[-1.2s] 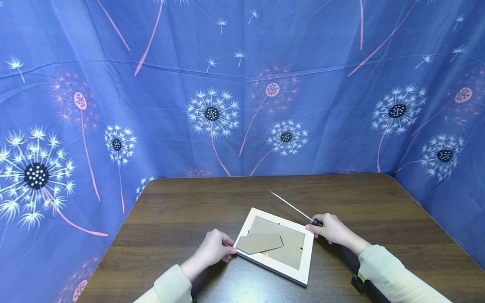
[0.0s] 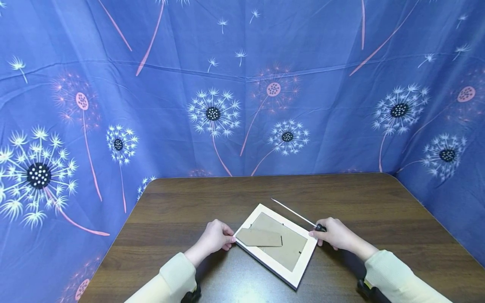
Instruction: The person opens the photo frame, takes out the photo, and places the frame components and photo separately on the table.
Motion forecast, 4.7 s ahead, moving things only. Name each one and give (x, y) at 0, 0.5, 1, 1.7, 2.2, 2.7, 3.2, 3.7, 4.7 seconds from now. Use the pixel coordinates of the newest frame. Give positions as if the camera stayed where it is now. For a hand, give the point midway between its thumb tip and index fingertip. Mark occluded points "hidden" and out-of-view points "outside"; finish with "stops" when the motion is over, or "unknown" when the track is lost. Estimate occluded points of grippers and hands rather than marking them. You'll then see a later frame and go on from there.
black-handled screwdriver: (305, 220) (306, 223) (306, 226) (305, 231) (304, 234) (303, 238) (302, 241) (301, 243) (296, 252)
left hand: (239, 242) (240, 237) (240, 232) (241, 228) (243, 225) (245, 222) (247, 219) (249, 217) (253, 214)
right hand: (318, 237) (319, 241) (318, 244) (319, 248) (320, 252) (319, 257) (319, 259) (318, 262) (314, 272)

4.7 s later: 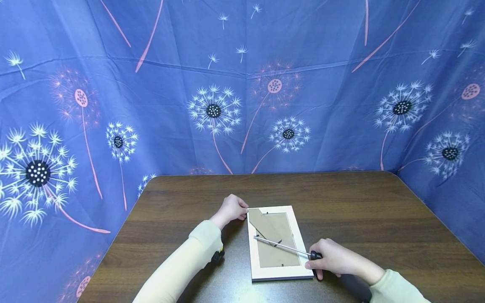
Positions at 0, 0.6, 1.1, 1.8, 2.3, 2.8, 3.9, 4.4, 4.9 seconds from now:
black-handled screwdriver: (297, 251) (295, 254) (302, 244) (303, 232) (300, 229) (299, 226) (299, 229) (298, 225) (289, 217)
left hand: (253, 212) (253, 211) (252, 221) (253, 243) (256, 245) (256, 245) (258, 250) stops
right hand: (315, 270) (313, 273) (320, 259) (326, 234) (322, 230) (321, 222) (320, 229) (319, 226) (309, 215)

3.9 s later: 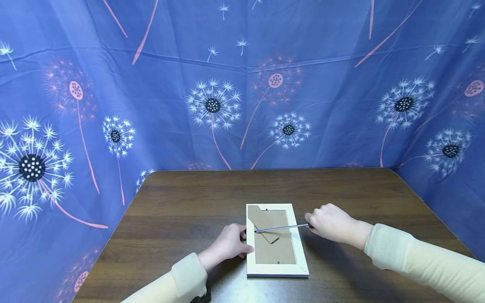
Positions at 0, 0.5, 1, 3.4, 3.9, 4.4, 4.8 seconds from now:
black-handled screwdriver: (299, 226) (297, 222) (289, 214) hidden (272, 213) (291, 218) (295, 211)
right hand: (319, 226) (318, 223) (309, 212) unknown

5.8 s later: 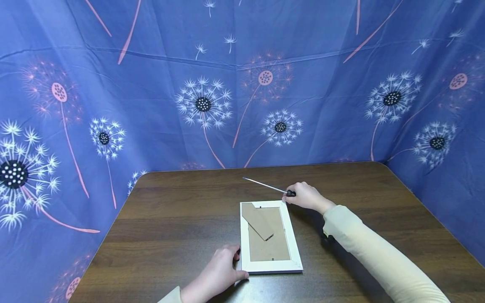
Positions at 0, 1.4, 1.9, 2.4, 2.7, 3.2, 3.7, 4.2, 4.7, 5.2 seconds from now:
black-handled screwdriver: (277, 189) (276, 190) (278, 192) (281, 193) (282, 195) (285, 196) (288, 198) (292, 200) (294, 203) (295, 205)
left hand: (249, 272) (250, 266) (248, 261) (246, 260) (244, 259) (243, 258) (241, 259) (237, 256) (236, 253) (236, 250)
right hand: (289, 201) (288, 204) (291, 206) (293, 207) (295, 209) (298, 211) (301, 212) (304, 216) (307, 218) (308, 221)

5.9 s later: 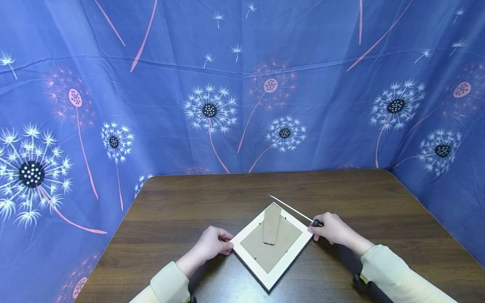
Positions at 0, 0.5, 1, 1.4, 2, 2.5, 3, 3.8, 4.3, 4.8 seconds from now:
black-handled screwdriver: (303, 215) (304, 220) (305, 223) (305, 227) (304, 232) (304, 237) (303, 242) (303, 247) (305, 239) (297, 236)
left hand: (238, 247) (237, 243) (237, 239) (237, 235) (236, 231) (238, 227) (240, 224) (243, 221) (242, 225) (242, 239)
right hand: (315, 232) (317, 237) (318, 241) (318, 245) (319, 250) (320, 256) (319, 261) (320, 265) (322, 255) (317, 242)

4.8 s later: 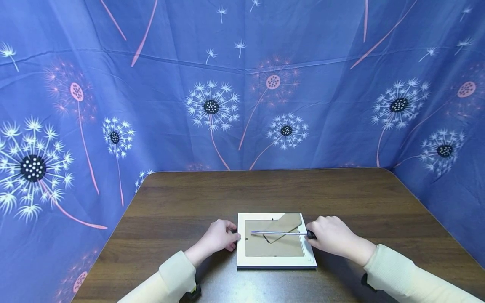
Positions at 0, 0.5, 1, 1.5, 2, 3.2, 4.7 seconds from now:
black-handled screwdriver: (297, 234) (293, 235) (292, 234) (290, 227) (286, 218) (287, 222) (279, 216)
right hand: (318, 241) (316, 239) (315, 238) (312, 230) (307, 216) (308, 221) (297, 210)

